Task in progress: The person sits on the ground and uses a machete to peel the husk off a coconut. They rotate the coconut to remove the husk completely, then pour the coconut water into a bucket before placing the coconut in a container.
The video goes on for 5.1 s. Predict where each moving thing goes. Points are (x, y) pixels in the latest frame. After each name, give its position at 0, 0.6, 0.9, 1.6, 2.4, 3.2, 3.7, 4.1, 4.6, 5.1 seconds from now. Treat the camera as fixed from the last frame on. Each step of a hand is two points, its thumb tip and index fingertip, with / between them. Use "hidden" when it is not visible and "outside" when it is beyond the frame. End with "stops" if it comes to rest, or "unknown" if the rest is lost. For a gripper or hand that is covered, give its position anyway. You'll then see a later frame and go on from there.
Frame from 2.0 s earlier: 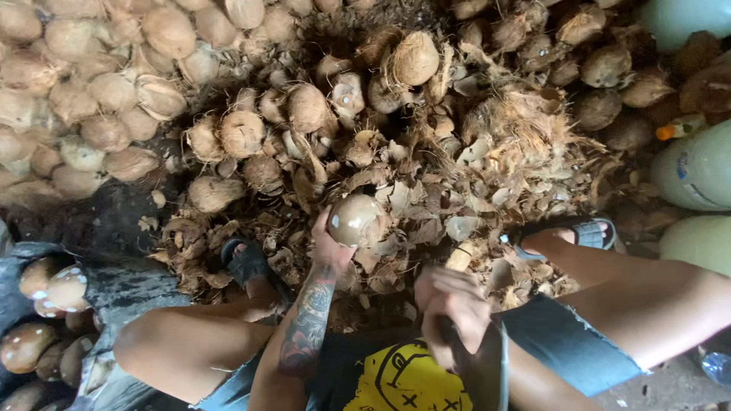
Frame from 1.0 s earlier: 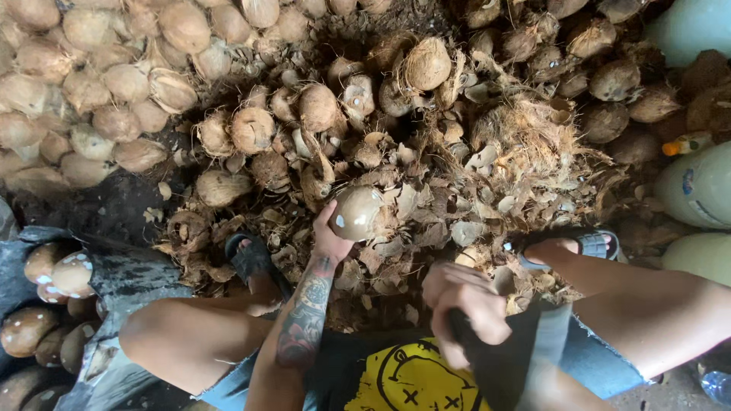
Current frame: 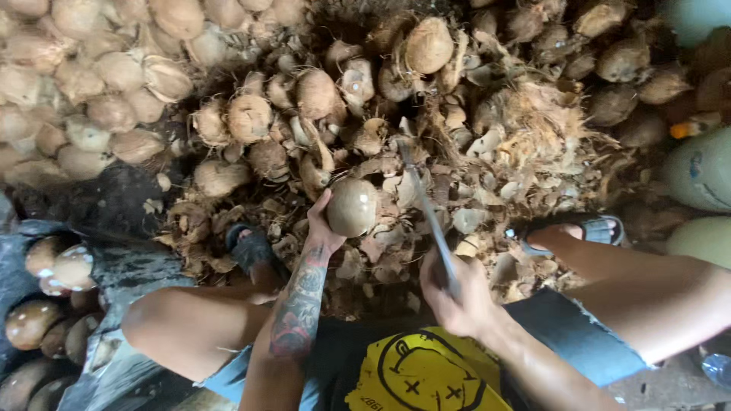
curved machete: (432, 223) (411, 239) (381, 233) (406, 226) (410, 250) (394, 242) (391, 260) (443, 193) (402, 154) (407, 176)
smooth brown coconut with white spots: (352, 207) (349, 205) (344, 198) (349, 199) (361, 200) (360, 202) (360, 202) (362, 204) (349, 224) (336, 209)
left hand: (331, 192)/(343, 193) (318, 196)/(346, 184) (326, 189)/(335, 185) (319, 184)/(338, 177) (335, 185)/(353, 190) (337, 191)/(352, 191) (332, 188)/(355, 189) (323, 192)/(341, 194) (317, 210)/(351, 206) (366, 205)/(347, 181)
right hand: (424, 293)/(422, 291) (411, 317)/(413, 320) (397, 294)/(400, 270) (420, 283)/(421, 274) (425, 305)/(431, 269) (422, 291)/(423, 274) (415, 290)/(422, 272) (433, 255)/(444, 260) (375, 192)/(386, 183) (331, 250)/(345, 194)

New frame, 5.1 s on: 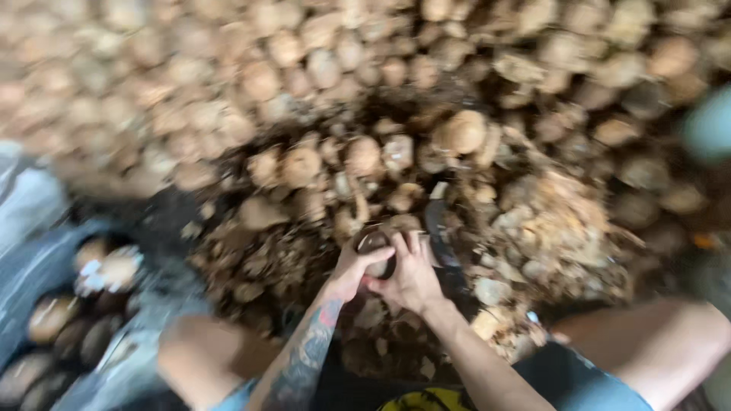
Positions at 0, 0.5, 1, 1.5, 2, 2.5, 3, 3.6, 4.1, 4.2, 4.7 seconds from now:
curved machete: (441, 240) (441, 240) (441, 240) (441, 240) (441, 240) (492, 224) (477, 246) (504, 306) (532, 393) (393, 286) (463, 255)
smooth brown coconut with white spots: (376, 253) (148, 260) (94, 315) (115, 308) (111, 313) stops
fibrous brown coconut: (363, 155) (363, 155) (363, 155) (363, 155) (363, 155) (373, 153) (355, 165) (357, 270) (359, 272) (358, 269) (400, 307)
left hand: (405, 254)/(388, 231) (156, 245)/(142, 241) (112, 296)/(88, 297) (135, 280)/(104, 282) (273, 207)/(265, 200) (399, 156)/(351, 142) (323, 163)/(342, 157) (353, 248)/(352, 244) (347, 251)/(354, 253) (351, 250)/(356, 251) (404, 296)/(412, 275)
right hand: (364, 289)/(387, 241) (316, 282)/(321, 220) (427, 247)/(438, 218) (486, 279)/(495, 272) (472, 287)/(494, 266) (517, 279)/(502, 300) (473, 288)/(476, 294) (417, 326)/(425, 310) (421, 344)/(421, 346) (413, 338)/(423, 345) (420, 303)/(428, 289)

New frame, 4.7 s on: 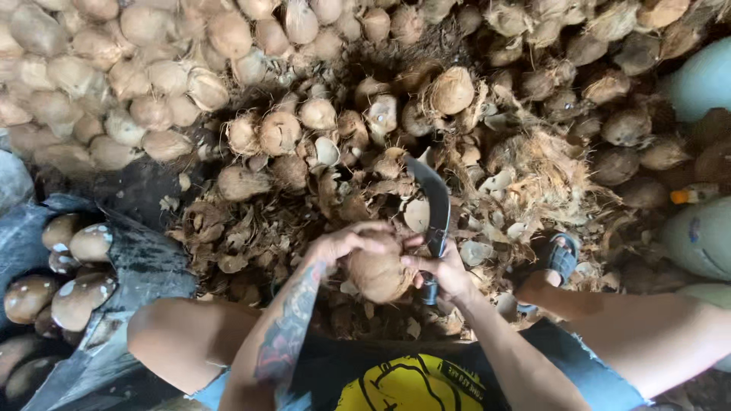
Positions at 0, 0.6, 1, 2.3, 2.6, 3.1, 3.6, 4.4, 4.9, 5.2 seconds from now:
curved machete: (436, 211) (466, 123) (569, 126) (377, 287) (378, 261) (380, 262) (416, 297) (398, 280) (396, 274) (465, 337)
fibrous brown coconut: (380, 267) (389, 238) (348, 237) (344, 235) (349, 234) (349, 230) (349, 228) (349, 230) (342, 223) (346, 224)
left hand: (384, 257)/(391, 235) (371, 232)/(394, 219) (325, 218)/(352, 210) (324, 222)/(344, 220) (332, 224)/(345, 220) (335, 222)/(345, 222) (326, 214)/(348, 210) (327, 216)/(349, 212) (313, 212)/(343, 211) (318, 217)/(339, 210)
right hand: (399, 262)/(406, 248) (396, 198)/(422, 188) (493, 168)/(517, 168) (396, 338)/(397, 340) (405, 320)/(398, 312) (392, 319)/(401, 326) (402, 331)/(394, 321) (413, 345)/(420, 345) (414, 327)/(407, 324) (443, 308)/(426, 328)

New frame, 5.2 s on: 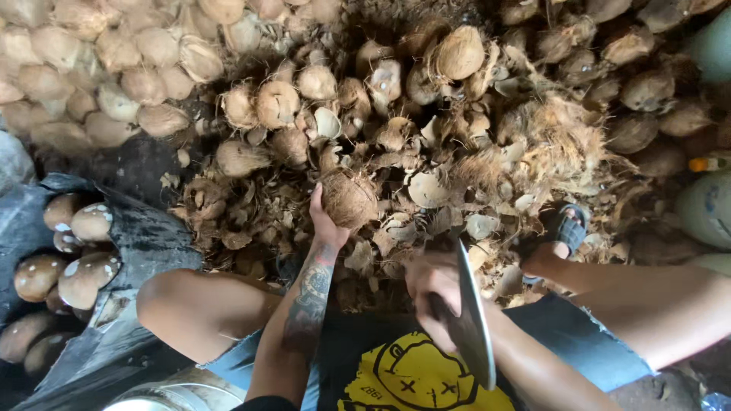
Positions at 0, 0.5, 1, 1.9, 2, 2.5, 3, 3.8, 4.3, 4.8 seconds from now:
curved machete: (474, 320) (440, 235) (386, 239) (455, 220) (518, 331) (523, 360) (383, 235) (404, 243) (407, 249) (401, 259)
right hand: (450, 285)/(431, 305) (429, 306)/(429, 309) (400, 289)/(408, 287) (421, 288)/(419, 294) (420, 285)/(419, 290) (403, 306)/(404, 303) (410, 304)/(414, 289) (402, 292)/(410, 313) (402, 287)/(409, 308) (396, 297)/(402, 299)

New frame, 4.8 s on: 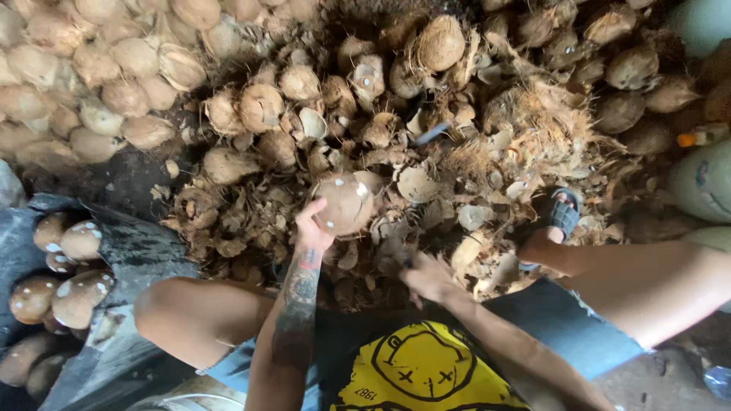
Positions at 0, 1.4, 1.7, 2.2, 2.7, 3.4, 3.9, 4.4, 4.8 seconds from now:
curved machete: (396, 253) (418, 245) (477, 225) (425, 216) (400, 250) (381, 235) (388, 235) (615, 351) (414, 224)
left hand: (323, 197)/(328, 194) (327, 189)/(334, 185) (329, 183)/(317, 187) (302, 188)/(323, 180) (315, 201)/(337, 194) (324, 197)/(341, 190) (321, 193)/(343, 189) (321, 194)/(341, 192) (302, 189)/(322, 181)
right hand: (395, 291)/(401, 293) (407, 287)/(414, 299) (416, 298)/(419, 295) (422, 293)/(423, 288) (403, 273)/(405, 285) (401, 299)/(410, 309) (407, 286)/(402, 271) (434, 302)/(456, 327) (420, 294)/(424, 300)

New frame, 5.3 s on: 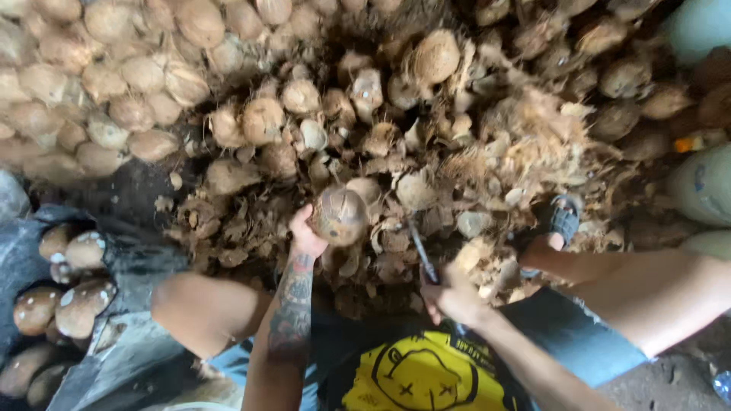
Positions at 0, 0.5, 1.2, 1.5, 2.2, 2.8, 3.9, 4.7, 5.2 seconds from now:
curved machete: (420, 251) (402, 255) (410, 251) (564, 335) (382, 246) (379, 238) (399, 250) (386, 238) (388, 237)
left hand: (311, 208)/(326, 201) (316, 208)/(330, 203) (321, 210)/(344, 198) (328, 210)/(337, 196) (334, 211)/(336, 192) (313, 210)/(329, 194) (303, 201)/(321, 196) stops
right hand: (426, 300)/(425, 309) (413, 309)/(422, 323) (408, 294)/(404, 294) (426, 289)/(418, 309) (389, 291)/(395, 276) (394, 287)/(403, 297) (397, 284)/(402, 295) (402, 298)/(407, 307) (405, 297)/(415, 315)

